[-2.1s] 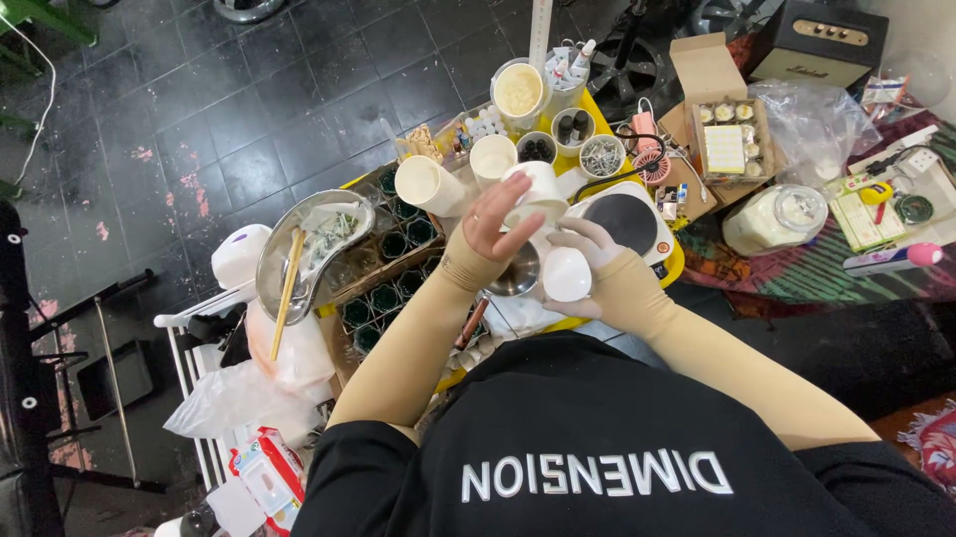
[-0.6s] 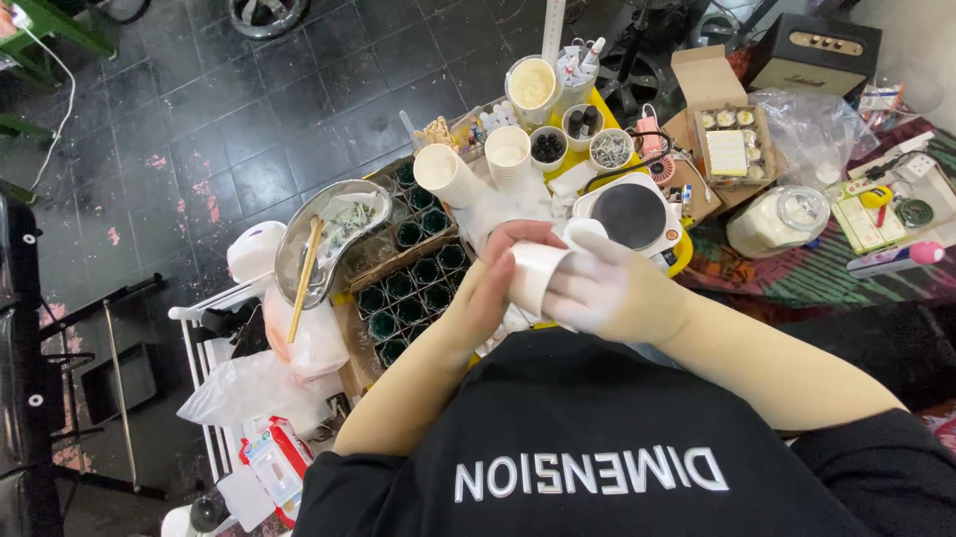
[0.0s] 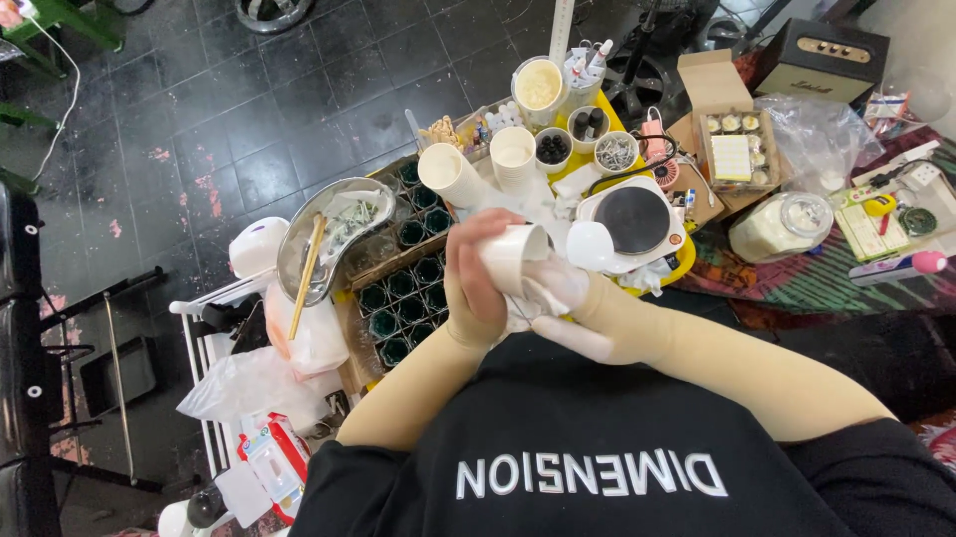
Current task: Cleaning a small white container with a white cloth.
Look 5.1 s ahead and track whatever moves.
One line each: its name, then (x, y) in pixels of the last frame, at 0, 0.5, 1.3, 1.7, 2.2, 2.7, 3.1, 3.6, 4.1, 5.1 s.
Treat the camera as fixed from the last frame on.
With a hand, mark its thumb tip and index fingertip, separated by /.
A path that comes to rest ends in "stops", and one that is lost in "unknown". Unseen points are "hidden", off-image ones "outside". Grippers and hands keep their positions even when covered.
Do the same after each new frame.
white paper cup: (512, 258) (520, 251) (537, 247) (529, 251) (589, 287) (570, 258) (584, 297) (431, 150) (445, 163) (449, 160)
white paper cup: (512, 149) (512, 149) (512, 149) (512, 149) (512, 149) (512, 149) (512, 149) (512, 149) (512, 149) (531, 123)
white cloth: (544, 286) (562, 271) (559, 259) (568, 241) (600, 220) (600, 221) (587, 238) (657, 296) (698, 269) (691, 268)
left hand: (471, 258)/(496, 232) (494, 251)/(498, 219) (501, 221)/(545, 226) (551, 282)/(515, 239) (578, 323)/(576, 311) (562, 298)/(563, 288) (555, 305)/(590, 339) (449, 186)/(455, 162) (463, 182)/(461, 156) (548, 158)/(538, 143)
right hand: (538, 324)/(511, 268) (557, 291)/(519, 272) (548, 297)/(546, 279) (552, 263)/(544, 276) (628, 196)/(601, 207) (615, 257)/(574, 226) (606, 227)/(560, 245) (679, 279)/(639, 264) (726, 255)/(687, 254) (686, 248)/(660, 243)

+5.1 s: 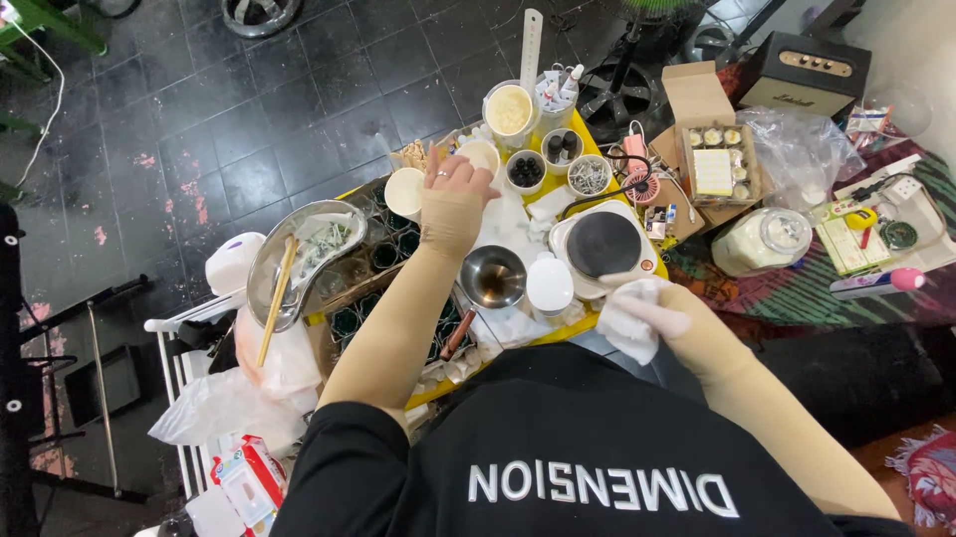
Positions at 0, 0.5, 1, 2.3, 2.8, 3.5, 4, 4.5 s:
white paper cup: (476, 161) (501, 211) (523, 224) (482, 323) (439, 319) (460, 309) (440, 297) (430, 307)
white cloth: (630, 318) hidden hidden (557, 283) (480, 321) (472, 320) (500, 272) (472, 331)
left hand: (496, 195)/(485, 182) (501, 242)/(518, 216) (523, 250)/(532, 243) (496, 371)/(467, 302) (441, 359)/(426, 301) (416, 283)/(447, 278) (392, 275)/(426, 268) (414, 322)/(409, 285)
right hand: (624, 299)/(603, 289) (528, 324)/(531, 246) (524, 330)/(525, 280) (568, 288)/(573, 286) (474, 355)/(449, 340) (492, 361)/(453, 349) (523, 282)/(500, 257) (480, 349)/(449, 333)

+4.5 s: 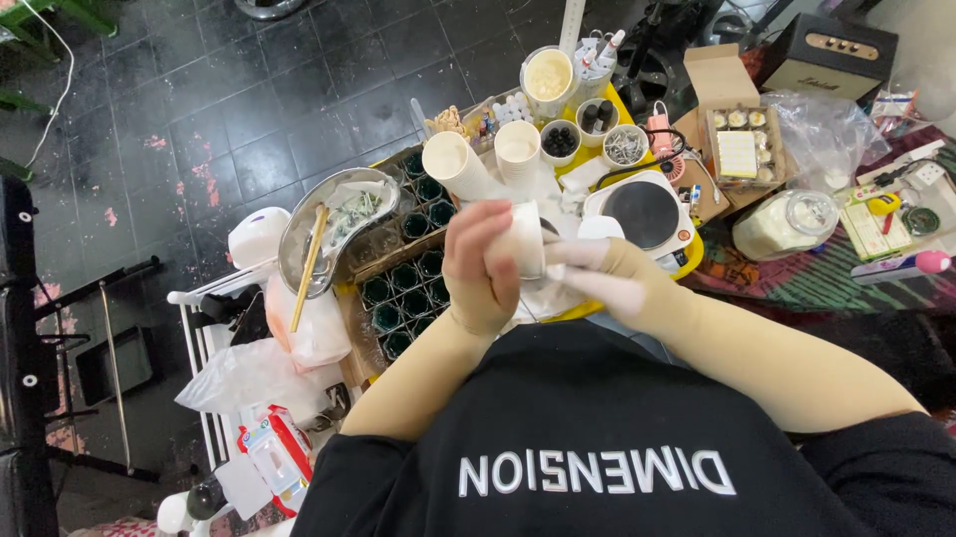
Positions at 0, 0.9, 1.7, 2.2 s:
white paper cup: (517, 242) (545, 274) (564, 223) (556, 266)
white cloth: (554, 268) (588, 259) (599, 203) (606, 227)
left hand: (509, 249)/(503, 214) (560, 315)/(523, 226) (547, 263)/(559, 250) (548, 286)/(565, 306)
right hand: (564, 285)/(529, 271) (587, 261)/(559, 245) (594, 292)/(560, 255) (597, 222)/(549, 231)

